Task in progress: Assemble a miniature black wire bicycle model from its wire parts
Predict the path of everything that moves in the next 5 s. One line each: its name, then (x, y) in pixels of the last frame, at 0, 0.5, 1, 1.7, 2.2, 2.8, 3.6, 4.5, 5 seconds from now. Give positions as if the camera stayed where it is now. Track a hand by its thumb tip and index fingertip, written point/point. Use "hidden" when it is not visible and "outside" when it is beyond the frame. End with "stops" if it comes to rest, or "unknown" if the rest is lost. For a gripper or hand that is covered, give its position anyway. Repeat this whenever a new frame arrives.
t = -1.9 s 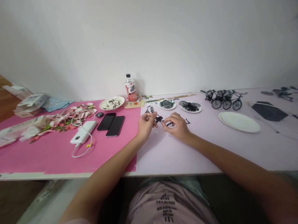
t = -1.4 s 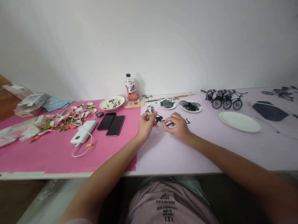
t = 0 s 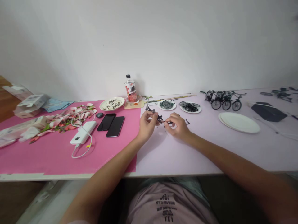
black miniature bicycle frame: (156, 116) (164, 118) (166, 119) (168, 117) (167, 118) (159, 117) stops
small black screwdriver: (168, 123) (173, 120) (174, 120) (176, 117) (175, 117) (172, 115) (169, 120) (170, 121) (170, 122)
left hand: (160, 112)/(153, 116) (168, 124)/(164, 124) (169, 126)/(165, 125) (164, 127)/(166, 128) (164, 126)/(166, 126) (159, 114)/(154, 118) (161, 116)/(156, 119) stops
right hand: (165, 122)/(166, 126) (173, 122)/(166, 120) (172, 123)/(168, 121) (167, 118)/(167, 116) (167, 117)/(166, 117) (172, 115)/(169, 116) (165, 119)/(164, 120) (164, 119)/(162, 121) (164, 120)/(163, 123)

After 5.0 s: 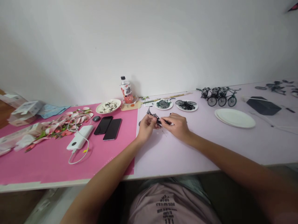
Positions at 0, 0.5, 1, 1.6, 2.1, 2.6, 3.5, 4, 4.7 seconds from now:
black miniature bicycle frame: (156, 119) (156, 119) (155, 117) (156, 117) (154, 114) (148, 111) (153, 112) stops
small black screwdriver: (167, 122) (167, 122) hidden hidden (168, 115) hidden hidden hidden hidden
left hand: (157, 117)/(154, 121) (158, 118)/(155, 121) (154, 116)/(154, 119) (159, 120)/(156, 119) (154, 114)/(152, 114) (147, 111)/(147, 111) (153, 115)/(152, 113) stops
right hand: (161, 120)/(160, 123) (161, 120)/(161, 124) (158, 125)/(155, 120) (156, 131)/(155, 118) (164, 116)/(161, 116) (156, 128)/(154, 128) (156, 128)/(157, 130) (159, 126)/(157, 128) (159, 124)/(157, 128)

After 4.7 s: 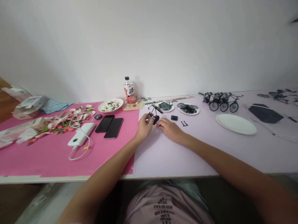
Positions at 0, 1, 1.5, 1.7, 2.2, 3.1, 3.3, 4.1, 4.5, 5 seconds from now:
black miniature bicycle frame: (154, 114) (161, 121) (161, 121) (161, 121) (161, 121) (161, 121) (161, 121) (163, 120) stops
left hand: (153, 117)/(153, 115) (162, 123)/(162, 123) (163, 124)/(163, 123) (163, 124)/(162, 124) (162, 124)/(162, 124) (161, 123)/(163, 124) (161, 123)/(162, 125) (161, 123)/(162, 126) (161, 124)/(162, 127) (162, 126)/(164, 127)
right hand: (159, 126)/(158, 129) (163, 120)/(162, 121) (163, 119)/(162, 121) (163, 119)/(163, 122) (162, 119)/(163, 121) (161, 120)/(162, 121) (161, 120)/(162, 121) (161, 121)/(163, 122) (161, 122)/(163, 122) (160, 123)/(164, 123)

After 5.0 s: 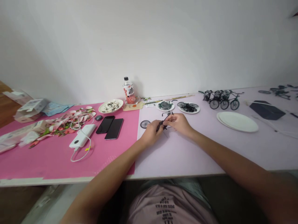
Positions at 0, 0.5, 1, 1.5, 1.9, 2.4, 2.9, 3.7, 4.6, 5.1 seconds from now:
black miniature bicycle frame: (164, 121) (160, 118) (157, 116) (147, 109) (148, 111) (153, 114) (157, 116) stops
small black screwdriver: hidden hidden (162, 122) (162, 122) (163, 124) (168, 115) (168, 119) stops
left hand: (162, 125)/(164, 127) (159, 122)/(161, 123) (156, 118)/(157, 118) (146, 110)/(147, 110) (147, 111)/(149, 112) (152, 115)/(153, 115) (155, 119)/(157, 119) (155, 119)/(158, 119) (156, 121)/(158, 119) (158, 121)/(158, 122)
right hand: (161, 123)/(165, 123) (168, 122)/(168, 123) (183, 114)/(182, 116) (172, 117)/(169, 119) (163, 123)/(164, 125) (167, 116)/(165, 116) (164, 120)/(162, 119) (165, 120)/(163, 120) (166, 120)/(160, 121) (164, 119)/(163, 121)

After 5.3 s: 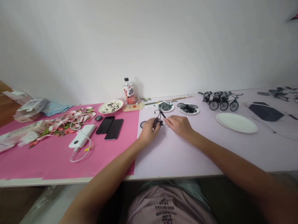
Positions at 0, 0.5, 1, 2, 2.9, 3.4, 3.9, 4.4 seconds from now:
black miniature bicycle frame: (158, 119) (158, 119) (158, 119) (158, 119) (144, 115) (148, 116) (155, 120) (154, 119)
small black screwdriver: (168, 121) (168, 122) (168, 123) (168, 123) (167, 126) (167, 129) stops
black miniature spoked wheel: (144, 125) (144, 125) (144, 125) (144, 125) (144, 125) (149, 126) (157, 129) (160, 131)
left hand: (159, 123)/(159, 124) (159, 123)/(159, 122) (158, 123)/(159, 122) (158, 123)/(159, 122) (142, 115)/(143, 115) (146, 117)/(147, 116) (154, 120)/(155, 120) (153, 120)/(154, 119)
right hand: (164, 119)/(169, 125) (164, 121)/(166, 124) (164, 123)/(166, 123) (164, 121)/(167, 124) (165, 127)/(165, 127) (171, 121)/(172, 124) (172, 124)/(173, 126) (172, 125)/(172, 125)

